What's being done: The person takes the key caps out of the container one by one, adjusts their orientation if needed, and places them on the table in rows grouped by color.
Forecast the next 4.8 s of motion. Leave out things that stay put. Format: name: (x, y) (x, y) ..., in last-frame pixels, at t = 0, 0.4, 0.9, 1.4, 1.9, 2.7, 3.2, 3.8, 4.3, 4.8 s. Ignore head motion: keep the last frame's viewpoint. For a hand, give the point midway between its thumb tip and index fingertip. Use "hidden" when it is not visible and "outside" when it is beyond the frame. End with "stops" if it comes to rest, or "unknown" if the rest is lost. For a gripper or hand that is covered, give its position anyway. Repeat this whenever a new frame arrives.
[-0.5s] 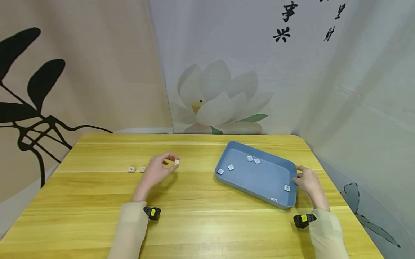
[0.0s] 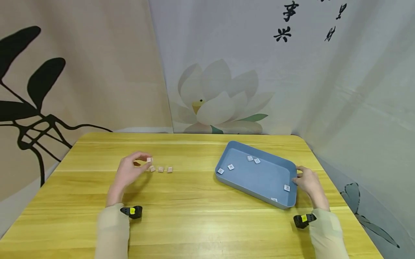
pink key cap: (149, 160) (129, 162) (121, 167) stops
white key cap: (231, 167) (231, 167) (231, 167) (231, 167) (231, 167) (231, 167) (232, 167) (234, 167) (224, 165) (207, 166)
left hand: (148, 160) (127, 162) (120, 167) (118, 166) (152, 150) (224, 159) (230, 165) (231, 167) (222, 165) (204, 165)

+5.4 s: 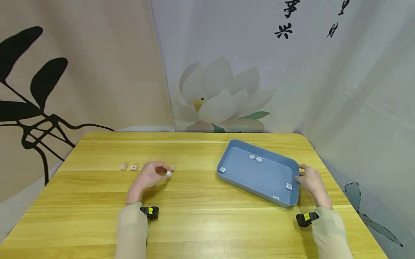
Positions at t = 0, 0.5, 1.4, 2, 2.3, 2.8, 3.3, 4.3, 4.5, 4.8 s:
white key cap: (222, 169) (222, 169) (222, 169) (222, 169) (224, 170) (224, 170) (226, 164) (208, 167) (202, 165) (187, 166)
left hand: (167, 174) (165, 179) (177, 166) (221, 165) (222, 168) (223, 170) (224, 165) (207, 167) (202, 166) (187, 168)

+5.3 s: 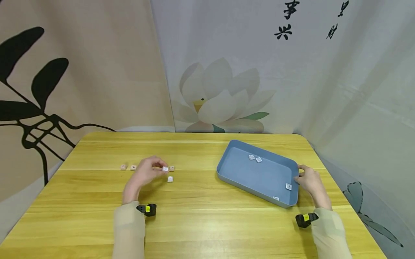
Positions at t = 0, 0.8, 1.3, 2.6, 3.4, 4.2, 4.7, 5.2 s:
white key cap: (165, 169) (161, 178) stops
white key cap: (276, 198) (276, 198) (276, 198) (276, 198) (274, 198) (272, 193) (267, 190) (252, 185)
left hand: (164, 170) (159, 179) (160, 171) (264, 188) (273, 197) (270, 193) (264, 191) (251, 186)

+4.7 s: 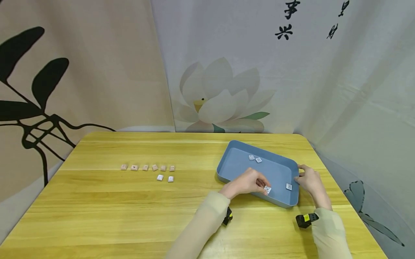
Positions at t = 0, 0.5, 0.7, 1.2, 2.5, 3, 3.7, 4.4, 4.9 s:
white key cap: (268, 189) (252, 185) (245, 182) (219, 176) (150, 173) (150, 177) stops
left hand: (265, 191) (252, 186) (244, 183) (219, 177) (149, 174) (148, 178) (148, 177) (190, 158) (261, 173)

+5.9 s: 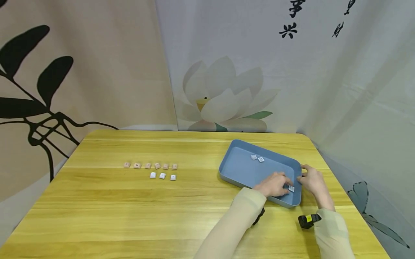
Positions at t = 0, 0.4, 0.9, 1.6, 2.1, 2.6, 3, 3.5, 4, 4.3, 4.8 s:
white key cap: (291, 189) (289, 191) (285, 186) (262, 178) (241, 175) (228, 172) (222, 170) (203, 166) (164, 163) (144, 168) (143, 174)
left hand: (288, 190) (286, 191) (283, 187) (262, 179) (240, 176) (226, 174) (221, 171) (202, 166) (162, 163) (143, 168) (141, 174)

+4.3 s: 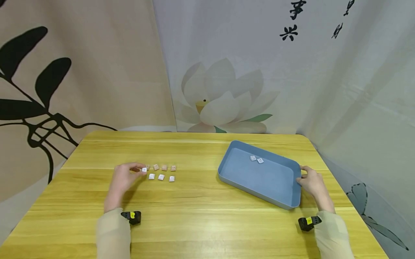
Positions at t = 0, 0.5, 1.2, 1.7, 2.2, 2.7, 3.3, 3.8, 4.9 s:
white key cap: (253, 158) (253, 158) (253, 158) (253, 158) (253, 158) (253, 158) (252, 165) (247, 162) (231, 161)
left hand: (143, 170) (140, 176) (157, 160) (222, 157) (248, 158) (250, 159) (251, 164) (246, 162) (229, 162)

